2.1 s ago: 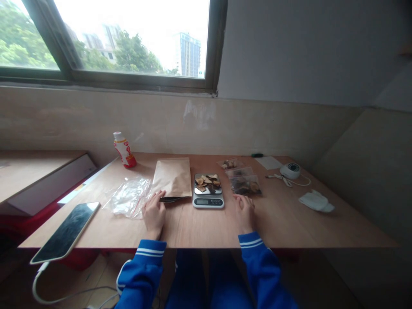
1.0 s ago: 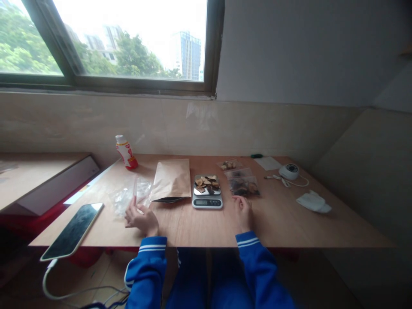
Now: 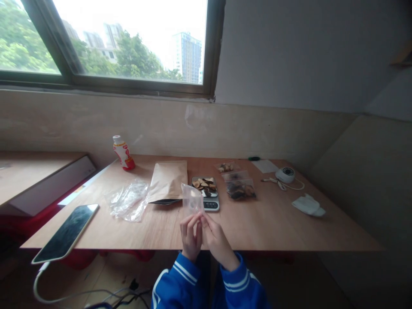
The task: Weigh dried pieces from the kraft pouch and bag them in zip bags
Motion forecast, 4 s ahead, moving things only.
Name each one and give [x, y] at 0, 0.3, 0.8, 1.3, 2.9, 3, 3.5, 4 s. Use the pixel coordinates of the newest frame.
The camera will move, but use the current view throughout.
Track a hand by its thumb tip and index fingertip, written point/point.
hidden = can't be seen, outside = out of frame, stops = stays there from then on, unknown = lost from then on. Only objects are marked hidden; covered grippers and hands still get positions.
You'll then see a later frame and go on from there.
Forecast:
clear zip bag with red seal: [192, 201] [195, 198] [179, 197] [178, 198] hidden [177, 198] stops
left hand: [197, 225]/[198, 214] [195, 224]/[198, 212] [170, 207]/[172, 205] [170, 206]/[172, 205] unknown
right hand: [201, 218]/[194, 206] [199, 216]/[195, 200] [211, 191]/[208, 186] [210, 192]/[207, 191] [190, 190]/[186, 188] [197, 187]/[192, 182] [194, 192]/[194, 186] [194, 192]/[195, 187]

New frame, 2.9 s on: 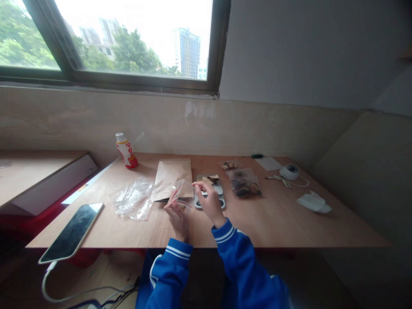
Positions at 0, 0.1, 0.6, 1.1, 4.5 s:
batch of tan and brown dried slices: [210, 181] [210, 181] [205, 183] [205, 184] [182, 201]
right hand: [197, 187]/[192, 185] [203, 184]/[198, 180] [199, 190]/[198, 184] [199, 190]/[199, 185] [180, 187]/[183, 184]

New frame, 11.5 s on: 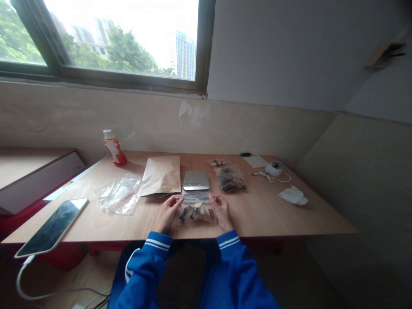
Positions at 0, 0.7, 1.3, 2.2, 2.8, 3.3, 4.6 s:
right hand: [210, 196]/[209, 197] [208, 198]/[206, 196] [207, 198]/[205, 197] [203, 197]/[202, 196] [203, 198]/[201, 196] [200, 198]/[199, 198] [190, 199]/[192, 199]

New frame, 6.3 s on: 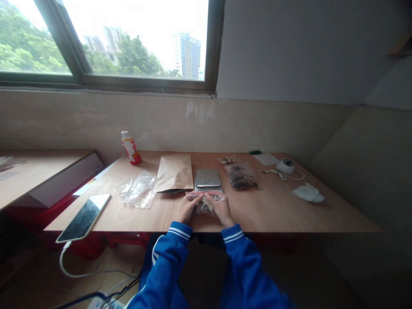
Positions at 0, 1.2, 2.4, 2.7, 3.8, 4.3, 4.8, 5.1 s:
clear zip bag with red seal: [205, 203] [206, 204] [243, 182] stops
kraft paper pouch: [174, 173] [174, 173] [174, 173] [174, 173] [179, 182] [180, 180] [181, 176] [181, 175]
batch of tan and brown dried slices: [205, 206] [206, 208] [243, 186] stops
left hand: [203, 195]/[205, 194] [190, 189]/[198, 197] [193, 193]/[201, 196] [171, 192]/[174, 180] [175, 191]/[178, 185] [180, 188]/[181, 183] [177, 182]/[180, 176] [176, 181]/[178, 176]
right hand: [206, 194]/[206, 194] [225, 190]/[211, 202] [233, 187]/[242, 178] [205, 206]/[206, 193] unknown

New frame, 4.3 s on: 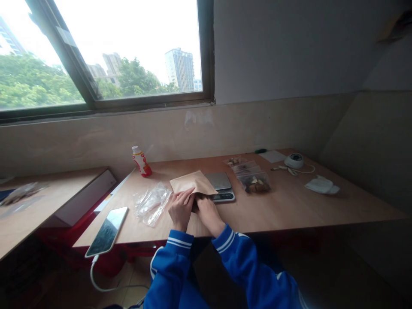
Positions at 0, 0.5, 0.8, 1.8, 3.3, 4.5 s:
small handful of dark dried pieces: hidden [196, 196] [197, 196] [218, 180] stops
left hand: [193, 194]/[194, 188] [190, 188]/[191, 183] [189, 187]/[190, 182] [186, 189]/[187, 184] [185, 188]/[186, 183] [183, 195]/[186, 188]
right hand: [194, 204]/[192, 196] [197, 199]/[193, 198] [201, 198]/[196, 195] [217, 181]/[215, 176] [222, 188]/[215, 185] [192, 205]/[187, 201]

